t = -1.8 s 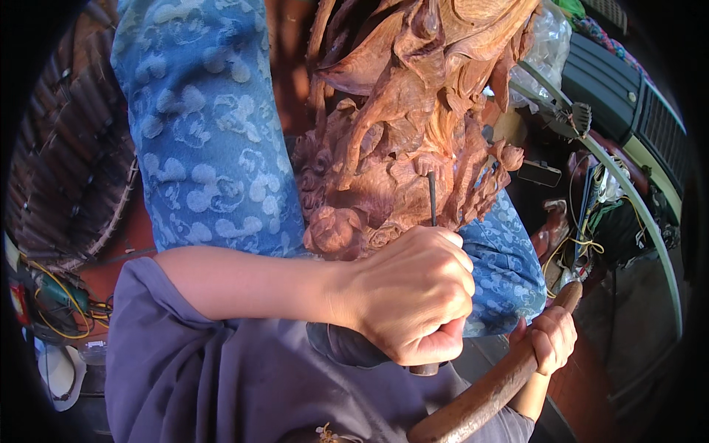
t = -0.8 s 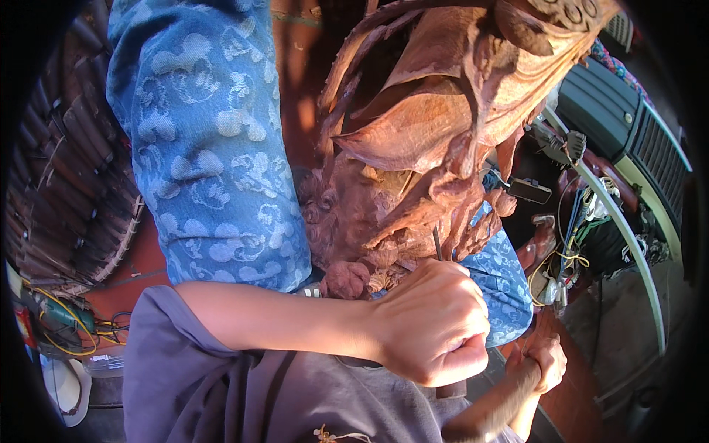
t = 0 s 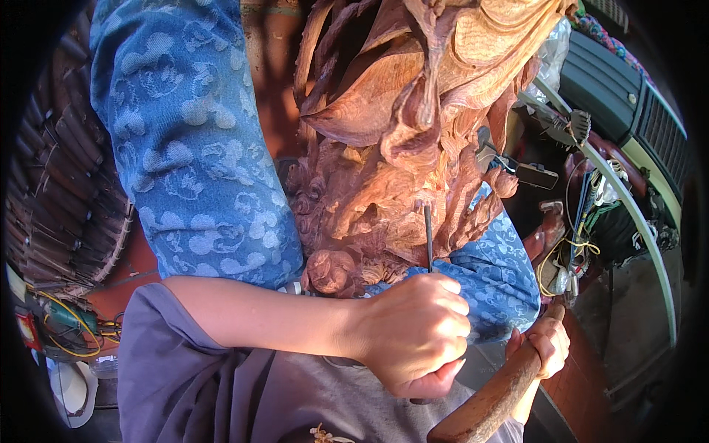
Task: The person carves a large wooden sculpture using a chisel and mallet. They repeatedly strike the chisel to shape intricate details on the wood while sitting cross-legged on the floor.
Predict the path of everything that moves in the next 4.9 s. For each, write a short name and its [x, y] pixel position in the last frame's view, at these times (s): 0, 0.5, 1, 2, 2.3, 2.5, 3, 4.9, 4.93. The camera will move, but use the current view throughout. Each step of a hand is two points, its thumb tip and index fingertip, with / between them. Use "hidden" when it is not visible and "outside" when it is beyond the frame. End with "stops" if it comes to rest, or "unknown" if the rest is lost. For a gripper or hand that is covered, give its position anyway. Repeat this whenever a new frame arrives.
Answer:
metal chisel with wooden handle: [430, 250] [427, 234] [432, 237] [403, 258] [406, 264] [406, 262] [419, 272] [433, 249] [432, 248]
long wooden mallet stick: [505, 388] [512, 384] [521, 395] [500, 334] [503, 339] [503, 336] [505, 335] [548, 332] [547, 331]
left hand: [443, 367]/[425, 353] [452, 356]/[439, 347] [460, 344]/[444, 339] [420, 364]/[403, 340] [428, 370]/[406, 346] [428, 370]/[411, 344] [449, 380]/[432, 358] [505, 339]/[467, 357] [502, 340]/[466, 356]
right hand: [521, 326]/[533, 340] [525, 329]/[540, 343] [531, 332]/[547, 342] [517, 282]/[524, 302] [512, 289]/[522, 312] [511, 288]/[519, 312] [513, 292]/[518, 315] [543, 279]/[557, 295] [543, 276]/[557, 292]

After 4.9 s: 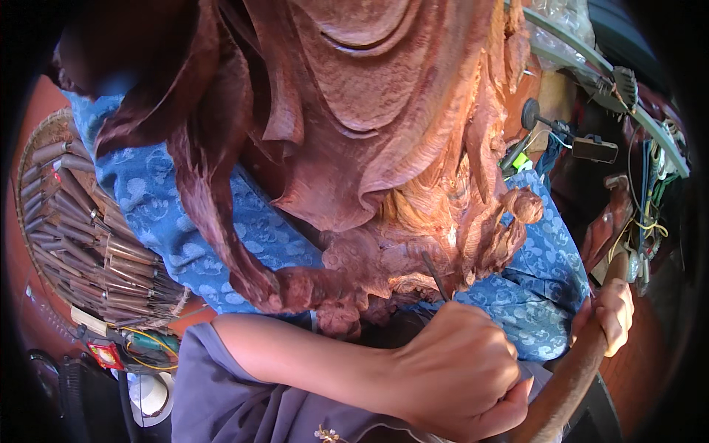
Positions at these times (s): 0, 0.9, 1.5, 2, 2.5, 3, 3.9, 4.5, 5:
long wooden mallet stick: [578, 368] [576, 370] [564, 374] [547, 374] [543, 375] [543, 373] [552, 380] [545, 366] [545, 375]
left hand: [503, 388]/[457, 401] [498, 406]/[466, 397] [470, 391]/[455, 384] [466, 380]/[446, 372] [465, 380]/[446, 371] [465, 380]/[445, 369] [471, 378]/[449, 370] [462, 371]/[444, 364] [460, 384]/[440, 375]
right hand: [587, 298]/[599, 321] [582, 299]/[595, 322] [575, 308]/[585, 335] [566, 317]/[569, 342] [561, 318]/[571, 340] [560, 319]/[570, 337] [569, 325]/[571, 352] [574, 309]/[574, 336] [567, 315]/[574, 337]

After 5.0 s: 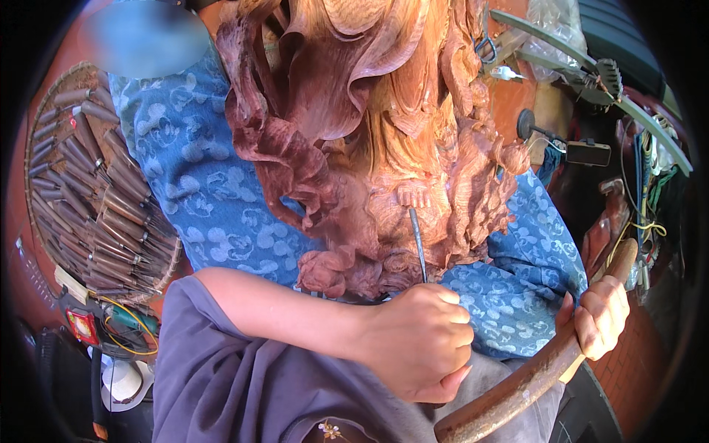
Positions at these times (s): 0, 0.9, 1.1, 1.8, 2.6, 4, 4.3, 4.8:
left hand: [454, 371]/[431, 358] [450, 371]/[430, 356] [450, 370]/[429, 355] [450, 372]/[429, 354] [450, 370]/[429, 355] [452, 368]/[429, 353] [456, 367]/[434, 352] [463, 358]/[439, 349]
right hand: [568, 291]/[579, 313] [563, 289]/[573, 311] [563, 289]/[573, 310] [560, 292]/[575, 309] [565, 296]/[575, 319] [564, 293]/[575, 316] [564, 296]/[575, 320] [576, 302]/[584, 325]

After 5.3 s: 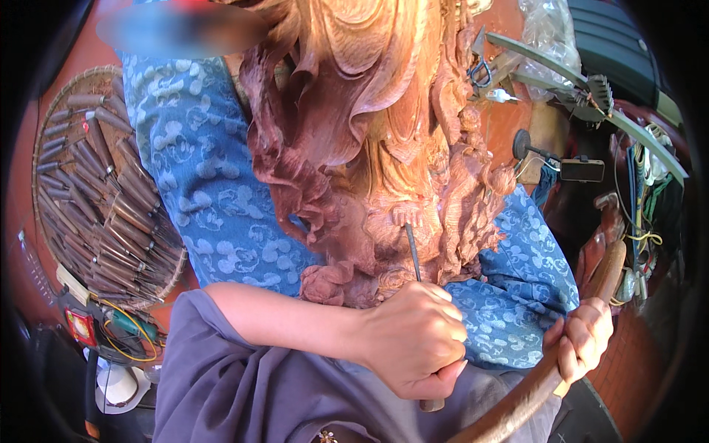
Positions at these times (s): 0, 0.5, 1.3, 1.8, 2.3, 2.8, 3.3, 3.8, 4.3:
metal chisel with wooden handle: [415, 262] [414, 260] [413, 286] [415, 277] [419, 264] [417, 261] [413, 246] [463, 420] [418, 276]
long wooden mallet stick: [548, 371] [558, 366] [561, 354] [554, 357] [571, 356] [592, 352] [583, 351] [585, 362] [525, 393]
left hand: [448, 368]/[422, 358] [451, 368]/[431, 358] [445, 401]/[424, 381] [456, 383]/[427, 371] [481, 376]/[441, 370] [481, 371]/[438, 367] [478, 356]/[441, 353] [479, 364]/[448, 356] [412, 390]/[400, 373]
right hand: [560, 313]/[565, 339] [563, 304]/[571, 328] [562, 289]/[578, 310] [561, 297]/[574, 316] [584, 289]/[596, 307] [578, 294]/[597, 311] [585, 271]/[600, 292] [587, 277]/[600, 297] [524, 340]/[560, 345]

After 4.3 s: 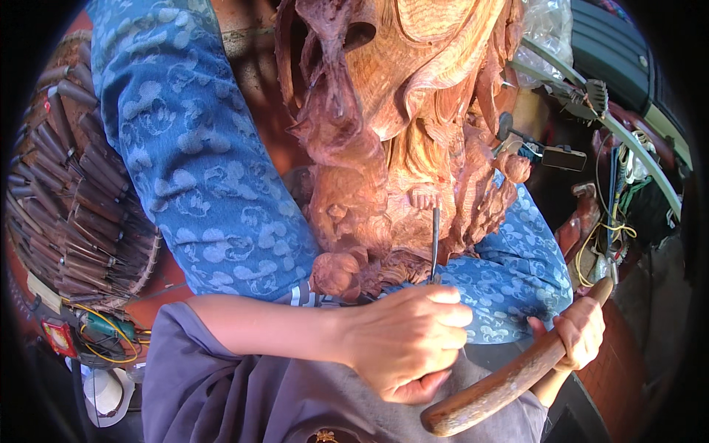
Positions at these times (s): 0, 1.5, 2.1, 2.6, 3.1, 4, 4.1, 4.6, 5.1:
metal chisel with wooden handle: [434, 259] [427, 245] [427, 246] [432, 241] [436, 264] [475, 404] [436, 237] [367, 259] [312, 275]
long wooden mallet stick: [530, 367] [542, 410] [546, 410] hidden hidden [568, 397] [561, 394] [603, 289] [563, 243]
left hand: [434, 373]/[423, 358] [449, 370]/[436, 360] [465, 362]/[442, 356] [474, 355]/[451, 351] [459, 394]/[438, 373] [494, 343]/[461, 342] [491, 344]/[461, 340] [475, 436]/[436, 392] [329, 285]/[293, 231]
right hand: [526, 318]/[559, 324] [568, 341]/[576, 356] [565, 343]/[580, 357] unknown

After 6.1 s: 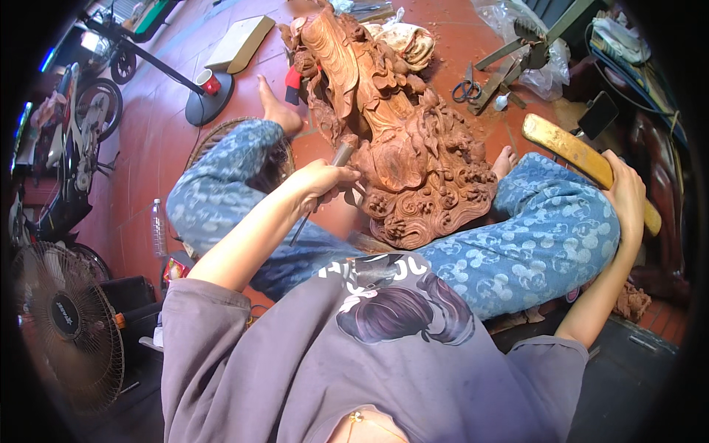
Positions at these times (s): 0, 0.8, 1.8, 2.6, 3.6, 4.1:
metal chisel with wooden handle: [325, 186] [334, 194] [334, 193] [404, 159] [391, 152] [384, 144]
long wooden mallet stick: [593, 166] [596, 185] [610, 167] [515, 129] [449, 114] [449, 144]
left hand: [358, 172]/[348, 185] [353, 197]/[351, 187] [341, 199]/[339, 180] [411, 171]/[409, 170] [365, 168]/[364, 175] [361, 161]/[363, 166]
right hand: [597, 179]/[607, 161] [616, 199]/[612, 164] [627, 182]/[615, 142] [513, 109]/[517, 95] [469, 108]/[464, 85] [481, 99]/[476, 85]

